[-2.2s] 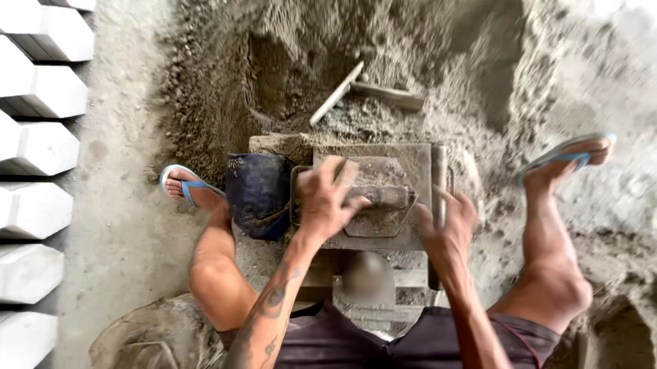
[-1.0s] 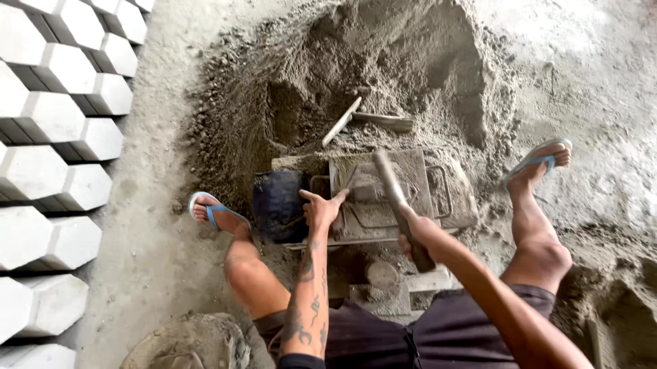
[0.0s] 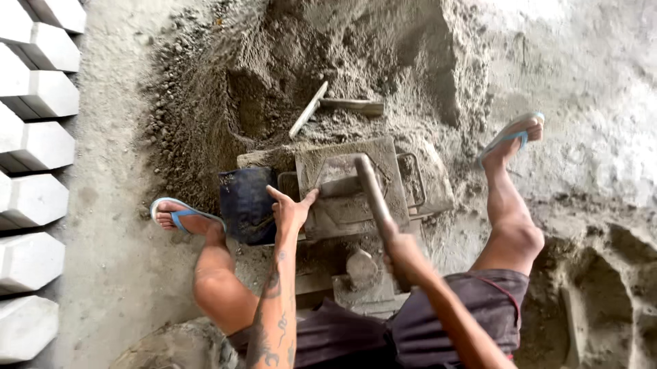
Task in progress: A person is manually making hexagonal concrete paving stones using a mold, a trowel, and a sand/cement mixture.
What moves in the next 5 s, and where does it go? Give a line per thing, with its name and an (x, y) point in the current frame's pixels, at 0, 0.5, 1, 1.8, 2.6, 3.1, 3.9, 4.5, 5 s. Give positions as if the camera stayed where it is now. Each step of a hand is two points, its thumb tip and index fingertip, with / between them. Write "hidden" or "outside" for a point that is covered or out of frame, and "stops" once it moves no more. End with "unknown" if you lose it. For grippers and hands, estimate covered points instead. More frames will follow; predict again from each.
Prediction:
metal pipe tamping rod: (382, 217) (360, 217) (352, 205) (367, 221) (441, 182) stops
square metal mold with handles: (351, 189) (351, 189) (351, 189) (351, 189) (351, 189) (350, 187) (369, 281) (362, 278) (363, 262)
hexagonal press lid with handle: (349, 188) (349, 188) (349, 188) (349, 188) (349, 188) (350, 187) (367, 279) stops
left hand: (318, 195)/(267, 190) (317, 194)/(268, 190) (317, 192)/(268, 191) (316, 196)/(268, 193) (301, 190)/(276, 198) (280, 185)/(287, 198) (295, 269)/(302, 282) (302, 259)/(300, 269) (340, 242)/(343, 241)
right hand: (387, 225)/(385, 262) (362, 222)/(363, 255) (361, 235)/(367, 258) (369, 224)/(372, 256) (438, 200)/(447, 218) (402, 158)/(404, 164) (424, 241)/(423, 251) (401, 252)/(407, 252) (501, 223)/(499, 220)

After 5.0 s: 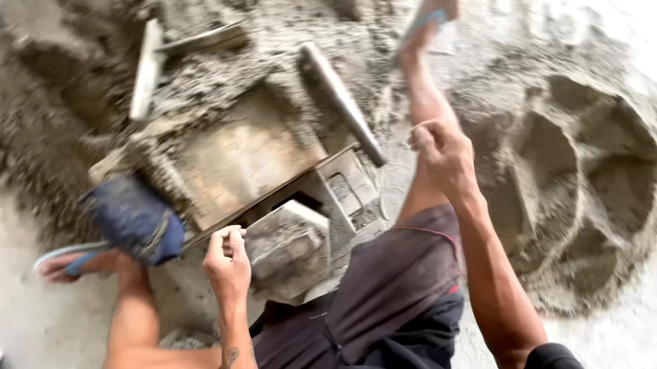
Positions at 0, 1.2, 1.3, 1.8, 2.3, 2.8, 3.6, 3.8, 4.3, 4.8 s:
flat rectangular metal scraper: hidden (585, 171) (573, 131) (234, 153) (184, 128) (226, 151) (157, 234) (98, 180) (182, 139) (274, 130)
blue cloth pouch: (133, 218) (133, 218) (133, 218) (133, 218) (156, 216) (86, 183) outside outside outside (31, 231)
left hand: (240, 229)/(243, 226) (489, 193)/(479, 190) (481, 171)/(469, 171) (144, 200)/(130, 205) (151, 221)/(147, 245) (82, 196)/(87, 202) outside (3, 274)/outside (3, 261)/(4, 273) (37, 237)/(34, 252)
right hand: (410, 137)/(407, 134) (583, 188)/(579, 189) (565, 143)/(564, 149) (251, 149)/(250, 148) (202, 121)/(208, 122) (245, 153)/(245, 152) (160, 227)/(172, 225) (124, 175)/(131, 178) (207, 140)/(216, 143) (285, 112)/(293, 115)

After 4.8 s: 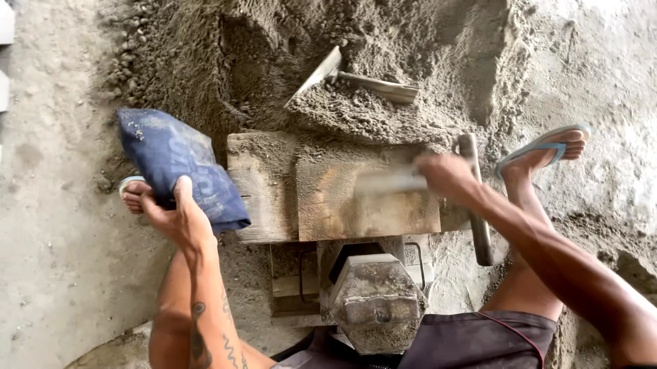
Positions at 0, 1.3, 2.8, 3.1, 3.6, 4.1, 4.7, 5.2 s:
flat rectangular metal scraper: (400, 181) (328, 127) (460, 255) (440, 184) (458, 201) (412, 188) (388, 144) (355, 126)
blue cloth pouch: (183, 167) (210, 173) (252, 189) stops
left hand: (186, 176)/(171, 186) (209, 176)/(198, 187) (337, 156)/(335, 150) (349, 167)/(342, 157) (327, 162)/(323, 150) (312, 163)/(309, 152) (298, 165)/(296, 152) (294, 160)/(290, 149)
right hand: (424, 173)/(425, 178) (359, 132)/(355, 137) (467, 238)/(466, 230) (452, 185)/(452, 186) (465, 208)/(464, 206) (443, 181)/(438, 176) (419, 140)/(406, 132) (387, 126)/(374, 122)

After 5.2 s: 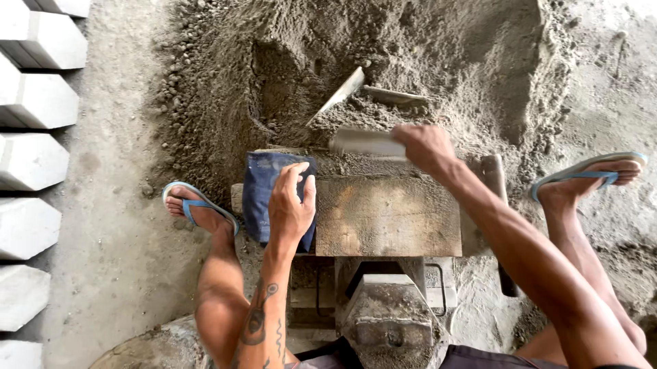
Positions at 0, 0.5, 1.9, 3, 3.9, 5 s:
hexagonal press lid with handle: (391, 330) (391, 330) (391, 330) (391, 330) (385, 327) (273, 204)
flat rectangular metal scraper: (375, 144) (377, 134) (632, 203) outside outside hidden
left hand: (310, 177)/(308, 166) (295, 180)/(293, 170) (443, 240)/(440, 242) (570, 330)/(571, 323) (373, 328)/(383, 321) (279, 220)/(267, 206)
right hand: (407, 145)/(394, 140) (404, 139)/(396, 141) outside/(651, 235) (583, 312)/(587, 295) (399, 343)/(393, 315) (302, 220)/(298, 203)

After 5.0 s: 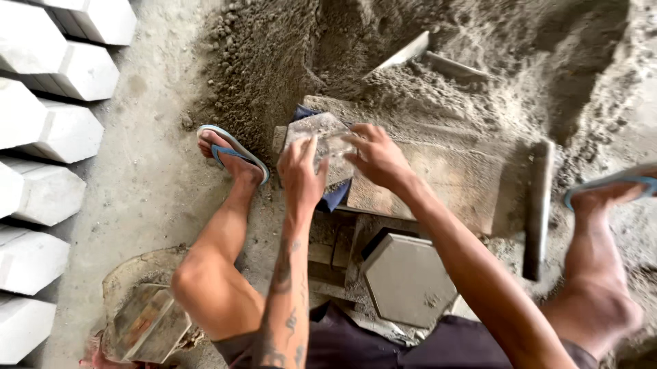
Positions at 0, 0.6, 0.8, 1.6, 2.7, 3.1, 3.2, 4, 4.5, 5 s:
fresh hexagonal concrete paver: (410, 283) (403, 265) (405, 277) hidden hidden hidden hidden hidden hidden hidden
thin hexagonal plate: (410, 280) (403, 263) (405, 274) hidden hidden hidden hidden hidden hidden hidden
left hand: (326, 160)/(317, 145) (355, 229)/(373, 229) (350, 231)/(380, 231) unknown
right hand: (349, 163)/(348, 146) (467, 255)/(439, 247) (442, 252)/(455, 239) unknown

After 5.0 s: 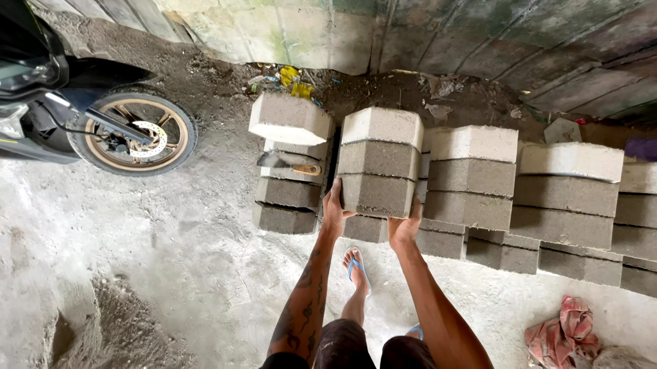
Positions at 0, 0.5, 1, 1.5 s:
thin hexagonal plate: (376, 214) (371, 212) (370, 210) (310, 268)
left hand: (339, 175)/(344, 180) (356, 200)/(329, 202) (361, 201)/(329, 204) (287, 272)/(272, 263)
right hand: (420, 194)/(408, 186) (417, 212)/(402, 211) (413, 211)/(397, 205) (347, 235)/(343, 224)

